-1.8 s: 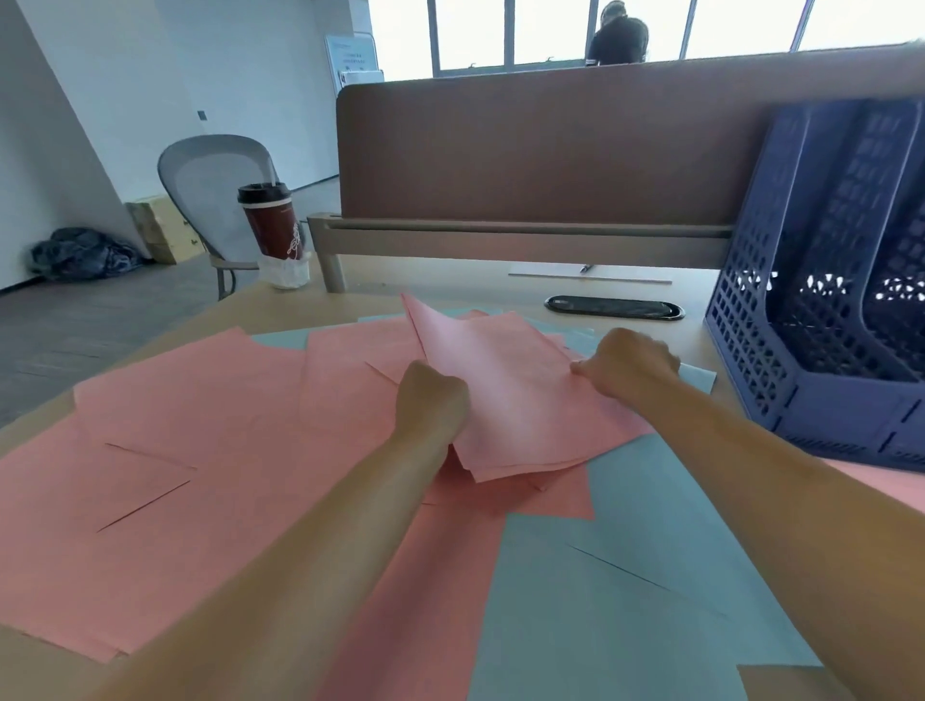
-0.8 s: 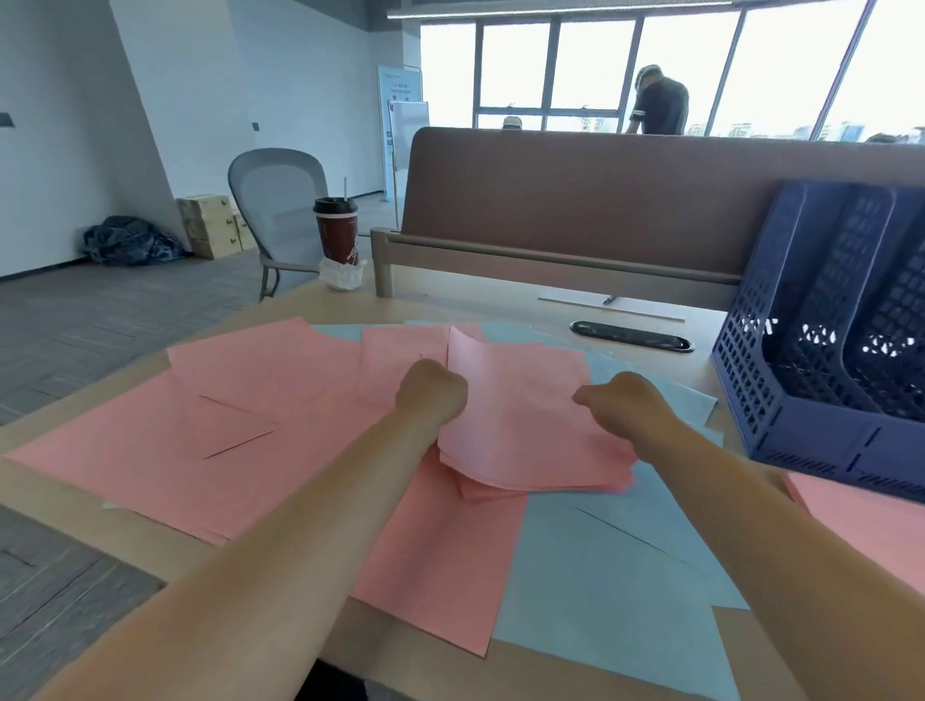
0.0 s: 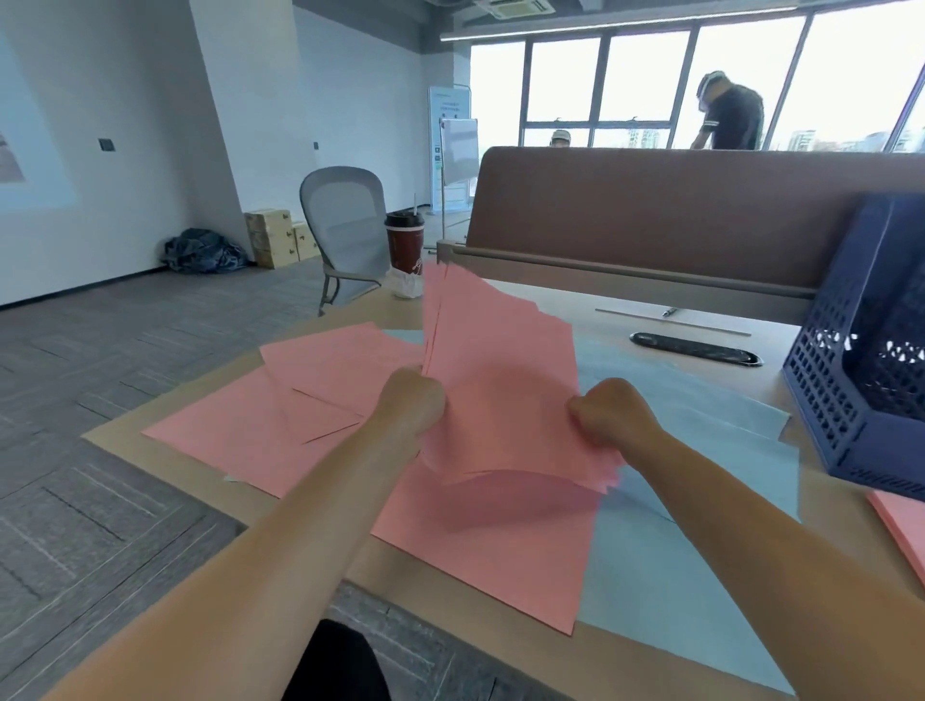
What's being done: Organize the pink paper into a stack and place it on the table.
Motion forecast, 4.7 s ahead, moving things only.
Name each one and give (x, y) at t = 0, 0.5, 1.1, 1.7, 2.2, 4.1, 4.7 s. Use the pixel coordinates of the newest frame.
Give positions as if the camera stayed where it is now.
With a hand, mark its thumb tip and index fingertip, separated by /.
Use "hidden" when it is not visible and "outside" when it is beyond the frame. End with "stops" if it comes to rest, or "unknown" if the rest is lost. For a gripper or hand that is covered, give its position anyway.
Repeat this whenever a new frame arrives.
pink paper stack: (503, 390) (421, 429) (471, 471) (491, 453) (492, 402) (380, 394) (401, 384)
left hand: (434, 396)/(441, 383) (333, 447)/(339, 428) (378, 482)/(384, 463) (412, 454)/(416, 453) (431, 425)/(425, 424) (302, 377)/(299, 378) (332, 376)/(329, 363)
right hand: (580, 406)/(593, 419) (514, 470)/(544, 455) (532, 442)/(553, 450) (578, 453)/(584, 456) (584, 442)/(566, 433) (422, 368)/(444, 372) (478, 358)/(480, 364)

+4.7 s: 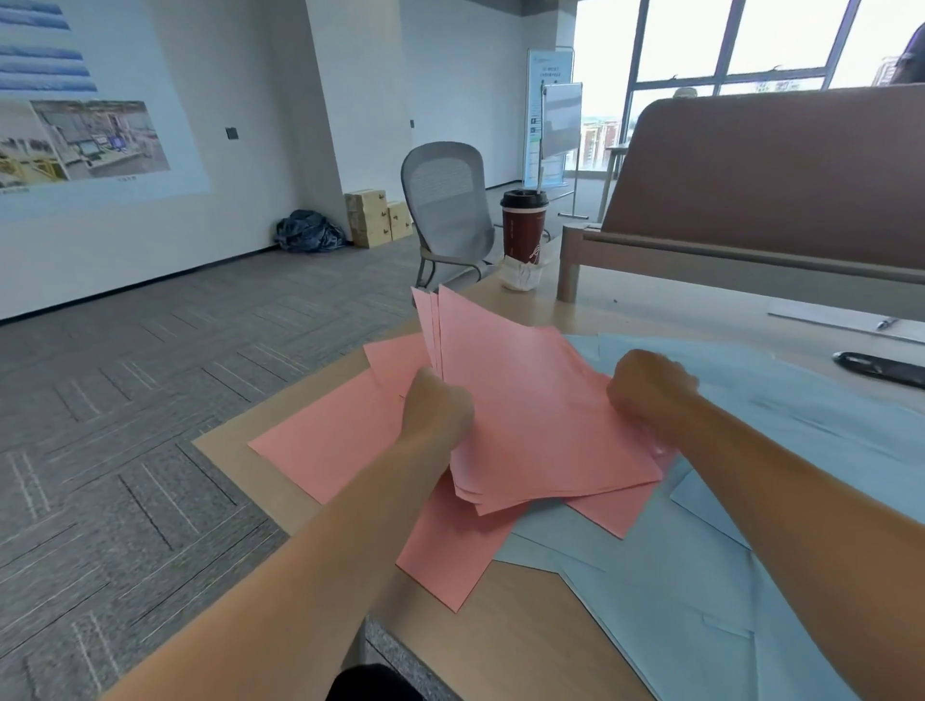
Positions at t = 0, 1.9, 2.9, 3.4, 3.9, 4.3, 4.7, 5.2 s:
pink paper stack: (532, 409) (453, 426) (422, 424) (451, 403) (452, 386) (408, 454) (387, 471) (352, 488)
left hand: (454, 397)/(449, 379) (359, 416)/(355, 409) unknown
right hand: (629, 381)/(629, 388) (532, 399)/(524, 399) (502, 394)/(501, 394) (522, 377)/(518, 380) (523, 371)/(520, 380) (482, 410)/(483, 419) (465, 423)/(470, 427) (446, 444)/(443, 447)

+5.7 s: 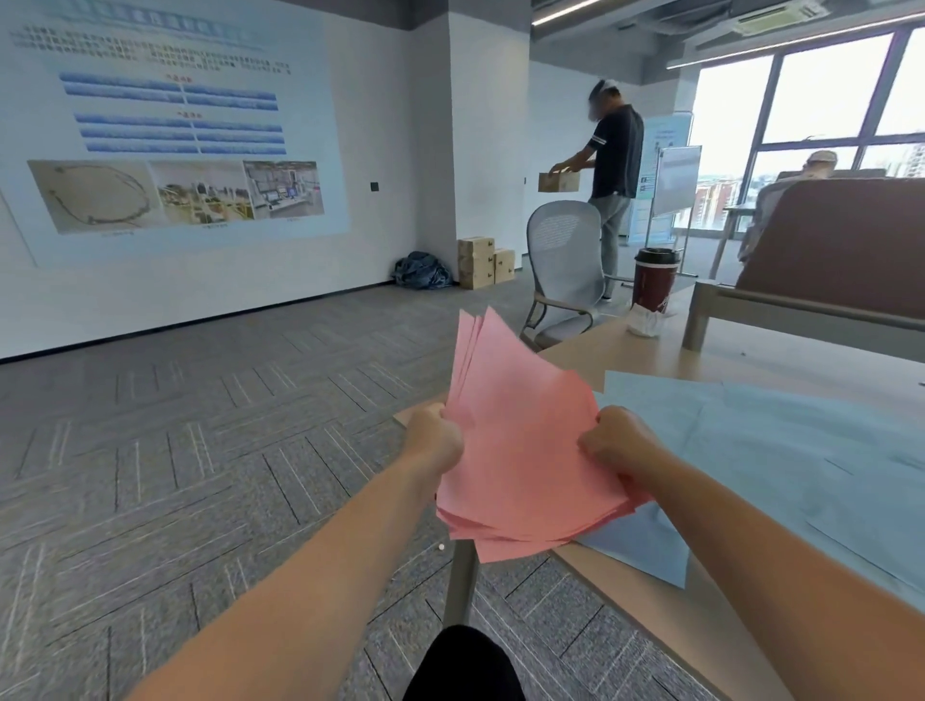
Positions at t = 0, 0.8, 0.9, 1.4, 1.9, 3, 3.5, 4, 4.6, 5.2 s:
pink paper stack: (523, 445) (576, 337) (569, 357) (578, 356) (577, 364) (908, 375) outside outside outside outside
left hand: (450, 438)/(465, 420) (507, 331)/(512, 308) (530, 321)/(529, 301) (555, 304)/(549, 292) (555, 372)/(550, 359) outside unknown
right hand: (594, 440)/(594, 443) (650, 325)/(643, 310) (649, 336)/(637, 320) (648, 316)/(645, 311) (617, 381)/(619, 387) outside unknown

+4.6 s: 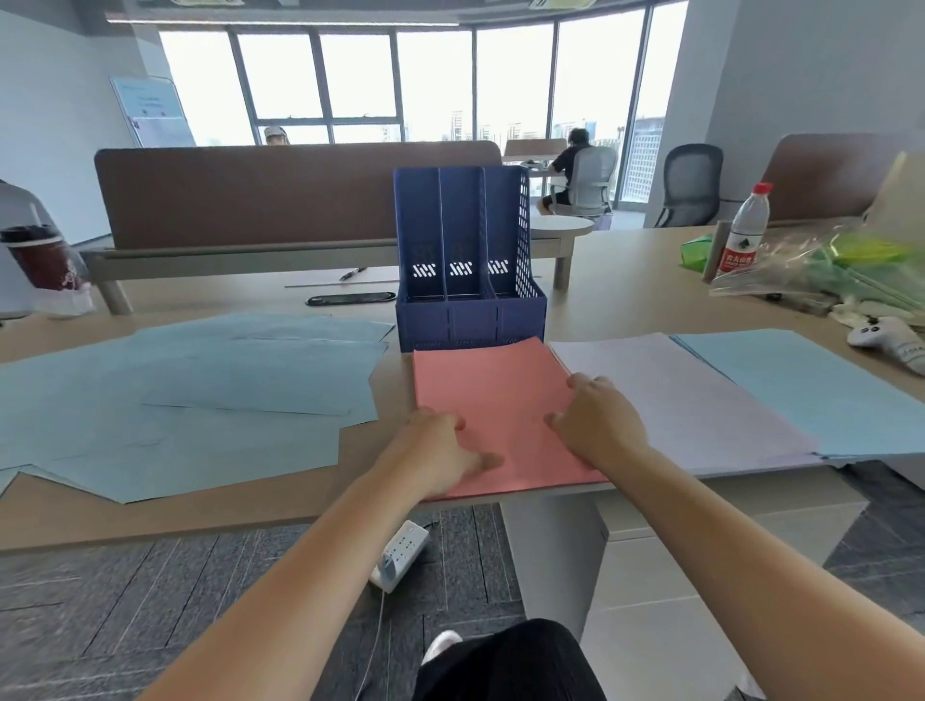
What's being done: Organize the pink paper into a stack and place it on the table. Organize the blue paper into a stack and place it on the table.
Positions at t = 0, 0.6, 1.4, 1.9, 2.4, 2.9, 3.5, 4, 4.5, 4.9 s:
pink paper stack: (503, 412) (497, 404) (545, 398) stops
blue paper stack: (231, 390) (231, 390) (231, 390) (231, 390) (231, 390) (245, 377) (302, 386) (285, 386) (243, 409) (251, 409)
left hand: (510, 455)/(463, 415) (504, 501)/(465, 431) (336, 400)/(327, 387) (202, 388)/(196, 393) (173, 369)/(167, 370) (186, 383)/(173, 385) (244, 379)/(229, 367) (199, 387)/(186, 387) (175, 396)/(164, 401) (181, 406)/(174, 402)
right hand: (551, 408)/(572, 386) (553, 430)/(549, 434) (369, 397)/(372, 385) (240, 380)/(278, 358) (228, 379)/(273, 376) (241, 380)/(284, 373) (291, 351)/(326, 342) (331, 350)/(336, 354) (323, 389)/(328, 395) (324, 388)/(322, 391)

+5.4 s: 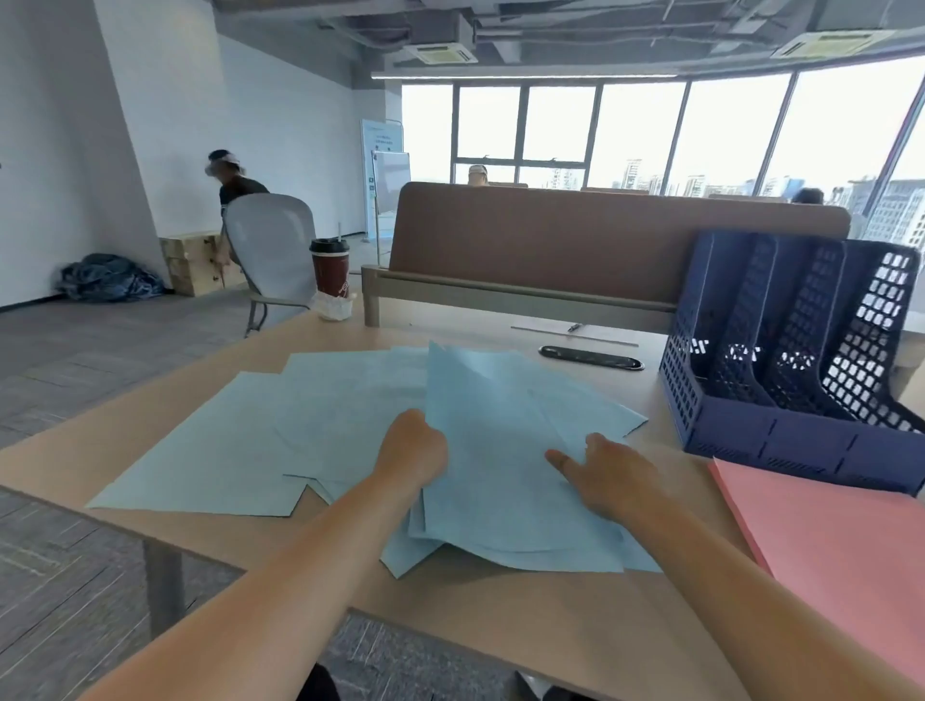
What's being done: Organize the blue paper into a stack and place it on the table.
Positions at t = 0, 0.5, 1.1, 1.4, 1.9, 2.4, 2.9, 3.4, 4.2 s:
blue paper stack: (506, 463) (508, 447) (542, 454) (549, 451) (420, 426) (384, 439) (387, 438) (423, 440) (489, 458)
left hand: (427, 443)/(441, 443) (440, 432)/(449, 428) (491, 441)/(484, 429) (491, 448)/(507, 442) (351, 424)/(361, 425) (310, 426)/(314, 428) (328, 417)/(328, 413) (350, 428)/(351, 431) (419, 441)/(426, 437)
right hand: (553, 447)/(589, 450) (571, 420)/(588, 429) (590, 434)/(613, 438) (608, 444)/(625, 445) (477, 439)/(481, 449) (438, 433)/(454, 431) (445, 431)/(459, 434) (482, 421)/(510, 422) (532, 433)/(549, 424)

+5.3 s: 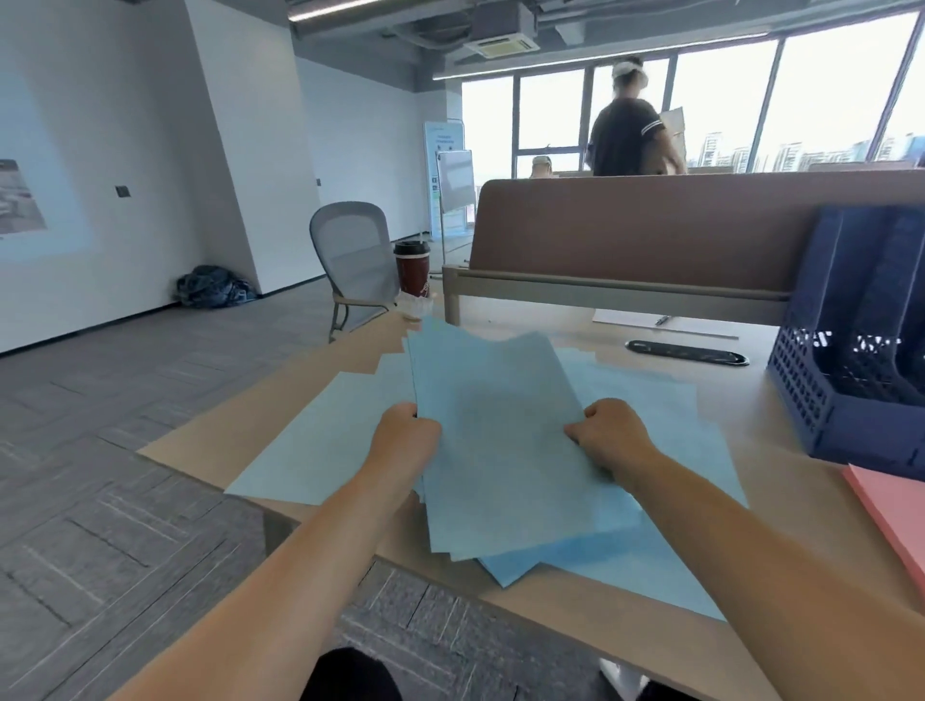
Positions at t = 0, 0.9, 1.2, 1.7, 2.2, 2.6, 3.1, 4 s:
blue paper stack: (506, 441) (477, 444) (416, 423) (356, 442) (378, 418) (430, 416) (482, 400) (499, 417)
left hand: (435, 437)/(444, 437) (410, 437)/(404, 409) (345, 424)/(347, 426) (289, 426)/(288, 424) (302, 420)/(317, 404) (366, 422)/(381, 404) (414, 406)/(426, 402) (436, 415)/(445, 410)
right hand: (573, 435)/(579, 442) (546, 424)/(554, 429) (483, 412)/(489, 415) (427, 427)/(420, 428) (450, 415)/(448, 416) (474, 394)/(504, 399) (542, 386)/(567, 400) (535, 397)/(566, 401)

